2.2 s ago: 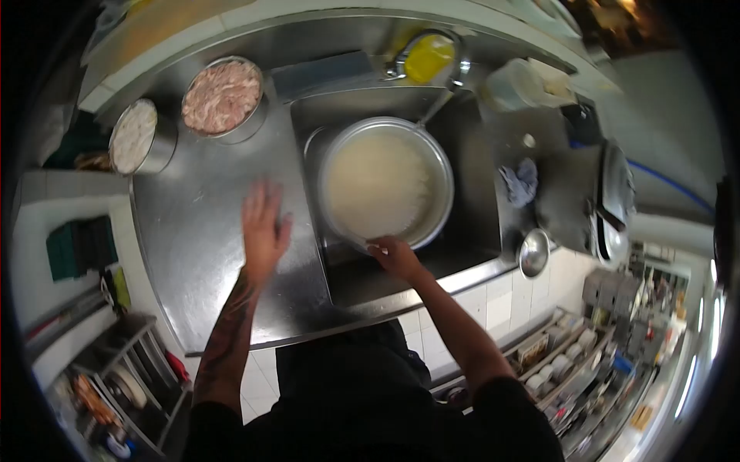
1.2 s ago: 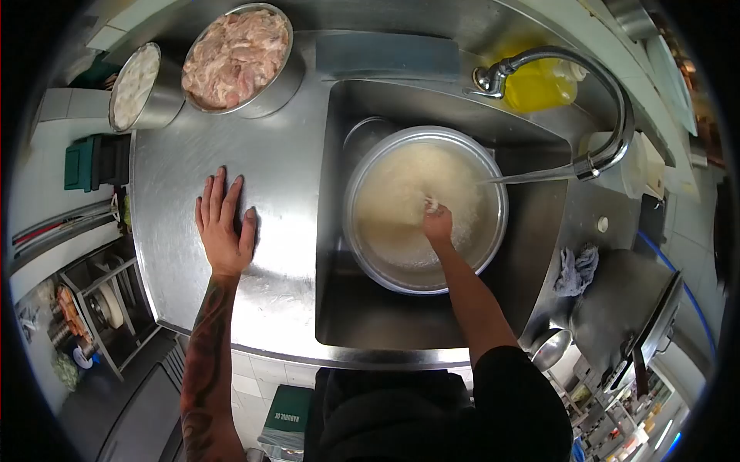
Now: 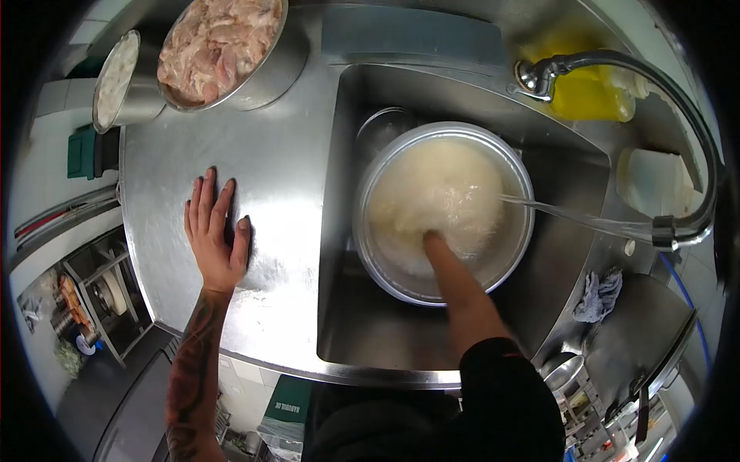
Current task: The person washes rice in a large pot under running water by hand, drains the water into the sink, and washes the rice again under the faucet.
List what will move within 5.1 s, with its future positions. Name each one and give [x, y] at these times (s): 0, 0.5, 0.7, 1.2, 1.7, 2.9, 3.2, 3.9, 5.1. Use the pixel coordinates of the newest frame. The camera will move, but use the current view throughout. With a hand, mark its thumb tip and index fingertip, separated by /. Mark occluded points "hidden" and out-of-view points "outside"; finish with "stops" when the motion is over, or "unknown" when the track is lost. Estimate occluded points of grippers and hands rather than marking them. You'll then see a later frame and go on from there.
right hand: [415, 227]/[419, 223] [423, 229]/[427, 227] [430, 227]/[433, 225] [429, 226]/[432, 225] [428, 228]/[432, 227] [428, 226]/[433, 226] [434, 224]/[438, 225] [422, 227]/[427, 228] [471, 192]/[478, 181]

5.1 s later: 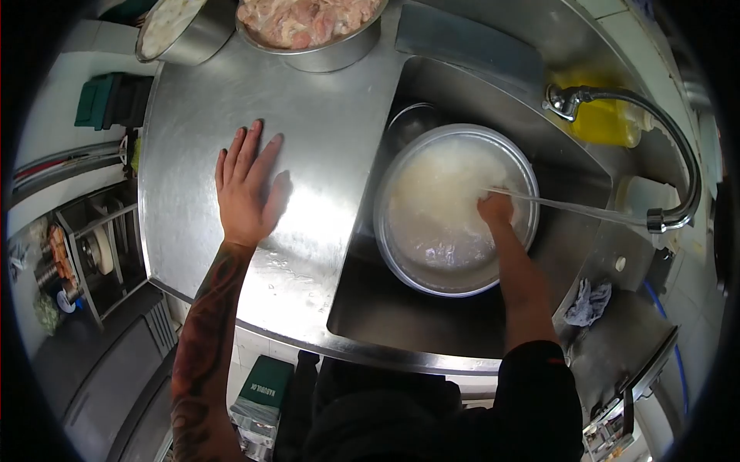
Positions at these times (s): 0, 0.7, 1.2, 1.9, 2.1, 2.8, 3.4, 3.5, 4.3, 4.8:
white rice: [451, 200] [442, 210] [433, 203] [443, 197] stops
right hand: [483, 194]/[490, 185] [445, 194]/[431, 198] [425, 192]/[412, 187] [398, 178]/[410, 162] [399, 214]/[403, 189] [452, 203]/[456, 204] [460, 209]/[462, 209] [452, 200]/[450, 201] [434, 191]/[431, 186] [474, 167]/[479, 161]

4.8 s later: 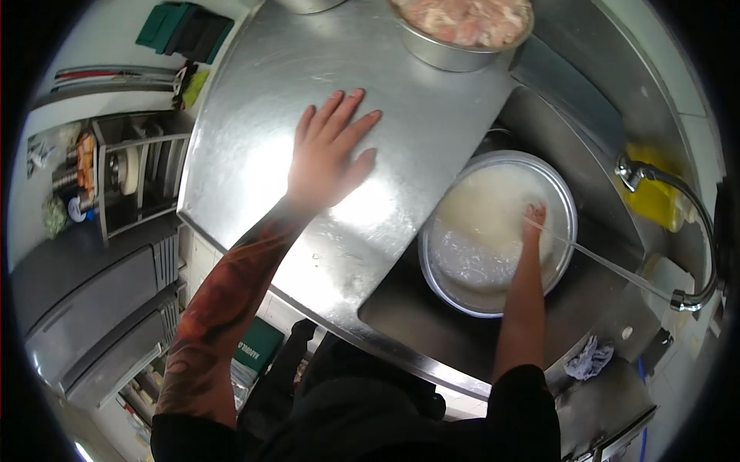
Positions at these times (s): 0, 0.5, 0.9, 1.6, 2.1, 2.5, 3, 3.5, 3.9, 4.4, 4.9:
white rice: [491, 222] [491, 225] [491, 225] [494, 223] [492, 225] [491, 229] [497, 224] [507, 228] [499, 222] [491, 230] [508, 238]
right hand: [525, 201]/[530, 197] [502, 197]/[493, 192] [462, 224]/[458, 222] [521, 199]/[532, 196] [468, 223]/[468, 224] [461, 242]/[461, 251] [516, 216]/[519, 216] [499, 247]/[500, 243] [522, 236]/[527, 232] [505, 248]/[494, 251] [521, 234]/[519, 228]

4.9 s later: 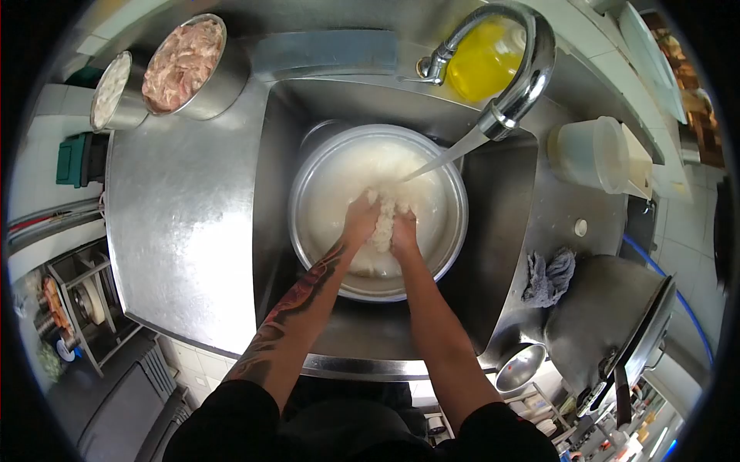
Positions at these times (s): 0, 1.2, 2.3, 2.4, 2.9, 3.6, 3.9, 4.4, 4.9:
left hand: [380, 196]/[374, 193] [355, 208]/[345, 203] [361, 177]/[359, 170] [350, 185]/[350, 176] [348, 218]/[341, 221] [374, 196]/[373, 194] [376, 166]/[370, 162] [353, 203]/[344, 198] [355, 247]/[356, 234]
right hand: [392, 202]/[387, 197] [390, 211]/[398, 209] [393, 177]/[400, 168] [402, 186]/[410, 174] [398, 222]/[405, 228] [379, 197]/[385, 200] [382, 174]/[392, 170] [402, 208]/[415, 207] [385, 235]/[376, 240]

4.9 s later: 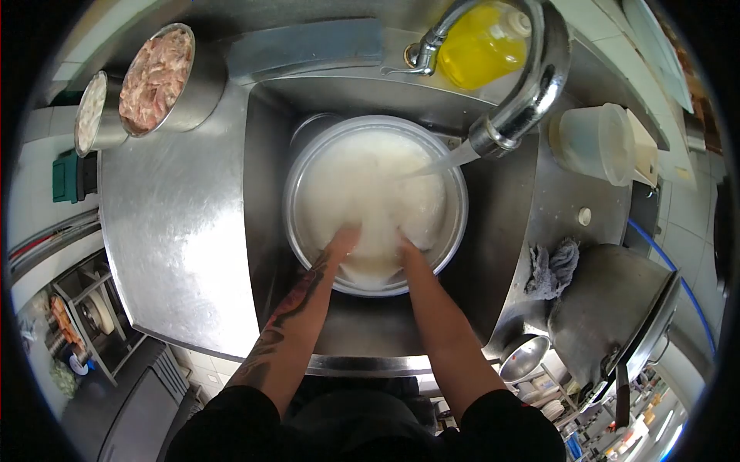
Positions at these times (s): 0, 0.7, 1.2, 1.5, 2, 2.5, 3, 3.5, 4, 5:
white rice: [375, 208] [375, 192] [372, 202] [371, 206] [369, 215] [375, 196] [373, 205] [373, 211] [371, 192] [374, 207]
left hand: [355, 239]/[355, 226] [368, 173]/[364, 176] [346, 189]/[336, 191] [346, 205]/[338, 210] [358, 204]/[358, 192] [352, 173]/[349, 168] [345, 221]/[337, 221] [364, 219]/[363, 213] [369, 174]/[365, 169] [358, 218]/[356, 210]
right hand: [384, 226]/[376, 232] [379, 167]/[386, 162] [385, 194]/[396, 184] [385, 204]/[384, 206] [374, 202]/[377, 195] [396, 173]/[403, 164] [400, 210]/[412, 212] [376, 211]/[373, 208] [373, 158]/[379, 156] [376, 221]/[366, 222]

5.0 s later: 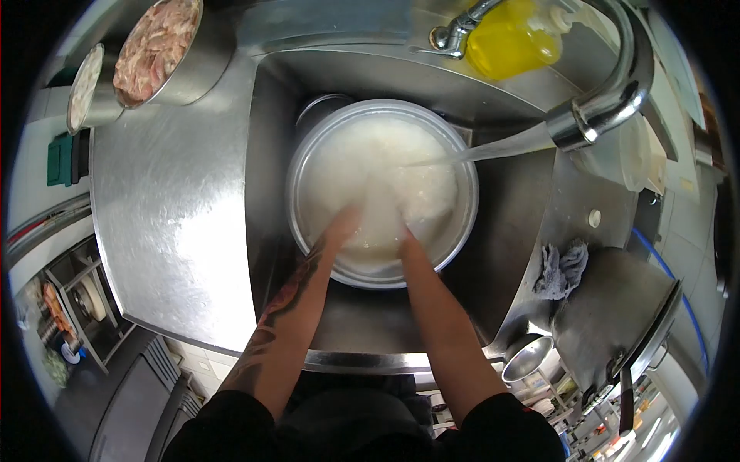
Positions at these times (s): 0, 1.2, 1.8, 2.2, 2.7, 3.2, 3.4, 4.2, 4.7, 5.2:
left hand: [362, 205]/[360, 197] [346, 188]/[337, 185] [363, 212]/[363, 207] [366, 176]/[369, 172] [369, 153]/[361, 145] [354, 195]/[346, 187] [351, 207]/[347, 202] [376, 165]/[370, 160] [362, 240]/[364, 226] [358, 211]/[347, 189]
right hand: [381, 210]/[370, 210] [413, 191]/[425, 188] [387, 208]/[375, 210] [387, 183]/[386, 180] [391, 148]/[391, 138] [393, 200]/[384, 202] [377, 208]/[368, 213] [390, 176]/[393, 164] [380, 221]/[389, 216] [503, 66]/[475, 40]

